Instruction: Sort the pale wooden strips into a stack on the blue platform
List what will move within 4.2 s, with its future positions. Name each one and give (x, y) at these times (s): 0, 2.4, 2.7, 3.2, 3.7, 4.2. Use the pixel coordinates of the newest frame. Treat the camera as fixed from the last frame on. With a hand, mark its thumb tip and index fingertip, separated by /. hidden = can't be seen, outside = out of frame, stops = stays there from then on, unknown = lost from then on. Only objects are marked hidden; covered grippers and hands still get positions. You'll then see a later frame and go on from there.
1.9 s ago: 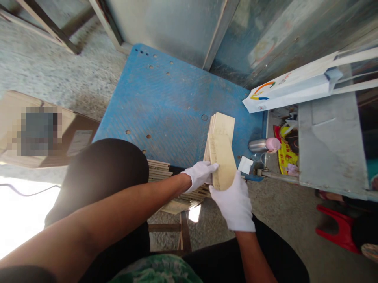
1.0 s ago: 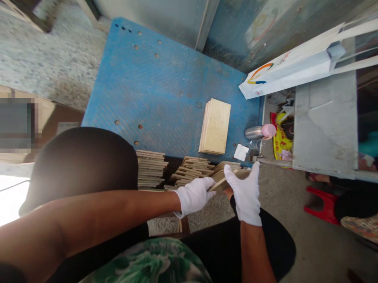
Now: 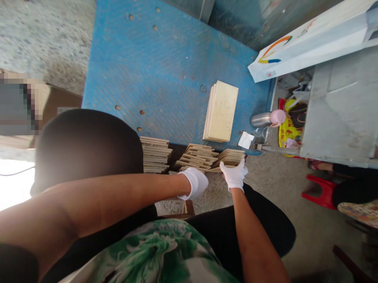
pale wooden strip: (223, 111) (217, 150) (220, 156) (230, 169) (228, 188) (226, 173)
left hand: (194, 195)/(197, 190) (215, 148)/(217, 147) (214, 154)/(214, 151) (213, 182)/(213, 178) (211, 195)/(214, 183) (188, 201)/(193, 200)
right hand: (222, 163)/(244, 160) (207, 175)/(232, 162) (217, 165)/(239, 161) (227, 159)/(255, 152) (234, 180)/(258, 176) (230, 166)/(251, 166)

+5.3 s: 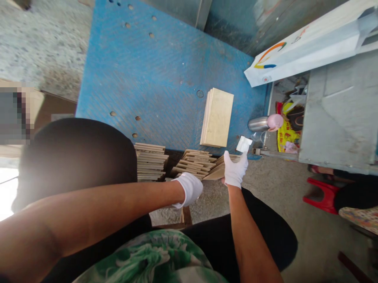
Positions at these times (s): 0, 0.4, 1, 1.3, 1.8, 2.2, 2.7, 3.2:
pale wooden strip: (219, 118) (217, 115) (217, 115) (219, 116) (217, 157) (213, 172) (228, 184) (224, 201)
right hand: (226, 153)/(245, 152) (202, 137)/(227, 132) (202, 138)/(227, 129) (207, 141)/(230, 131) (207, 180)/(230, 167) (212, 182)/(232, 174) (221, 171)/(255, 163) (228, 191)/(259, 186)

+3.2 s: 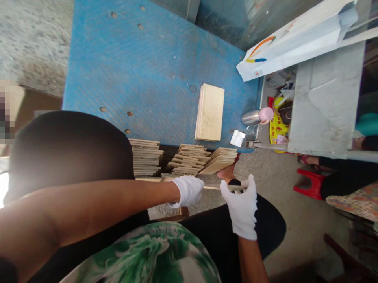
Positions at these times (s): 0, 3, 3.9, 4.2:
pale wooden strip: (211, 112) (211, 133) (219, 169) (221, 172)
left hand: (199, 198)/(200, 189) (206, 141)/(210, 143) (212, 177)/(210, 173) (209, 183)/(206, 180)
right hand: (223, 182)/(251, 176) (204, 158)/(229, 142) (219, 154)/(250, 148) (219, 161)/(248, 156)

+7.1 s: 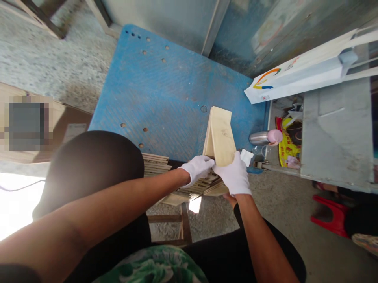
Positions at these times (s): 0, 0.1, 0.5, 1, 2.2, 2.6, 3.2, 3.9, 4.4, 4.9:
pale wooden strip: (223, 144) (222, 153) (219, 178) (231, 192) (224, 199) (221, 190) (219, 188) (213, 190) (213, 190) hidden
pale wooden strip: (221, 115) (221, 115) (221, 115) (221, 115) (221, 115) (221, 115) (221, 115) (218, 130) (217, 130) (221, 151)
left hand: (214, 163)/(215, 168) (216, 159)/(219, 164) (215, 172)/(217, 173) (217, 202)/(216, 200) (190, 223)/(192, 218) (189, 217)/(194, 212) (196, 212)/(200, 207) (194, 213)/(199, 203) (192, 208)/(198, 203) unknown
right hand: (213, 166)/(234, 154) (213, 176)/(236, 161) (211, 194)/(234, 184) (241, 175)/(263, 170) (228, 193)/(252, 191) (222, 186)/(243, 184) (221, 183)/(246, 183) (204, 150)/(228, 145) (204, 152)/(228, 143) (216, 174)/(237, 159)

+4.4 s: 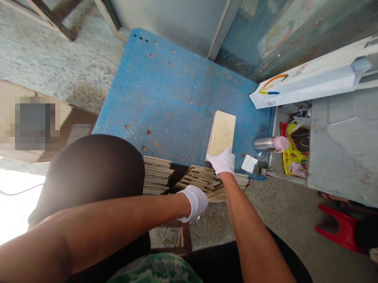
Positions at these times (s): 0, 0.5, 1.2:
pale wooden strip: (222, 135) (226, 157) (233, 186)
right hand: (207, 156)/(232, 147) (219, 180)/(242, 165) (239, 177)/(268, 172)

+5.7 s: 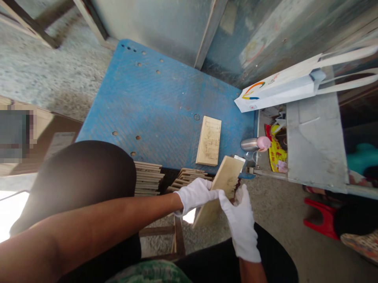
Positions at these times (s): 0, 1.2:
pale wooden strip: (219, 189) (217, 205)
right hand: (221, 192)/(243, 184) (220, 200)/(242, 195)

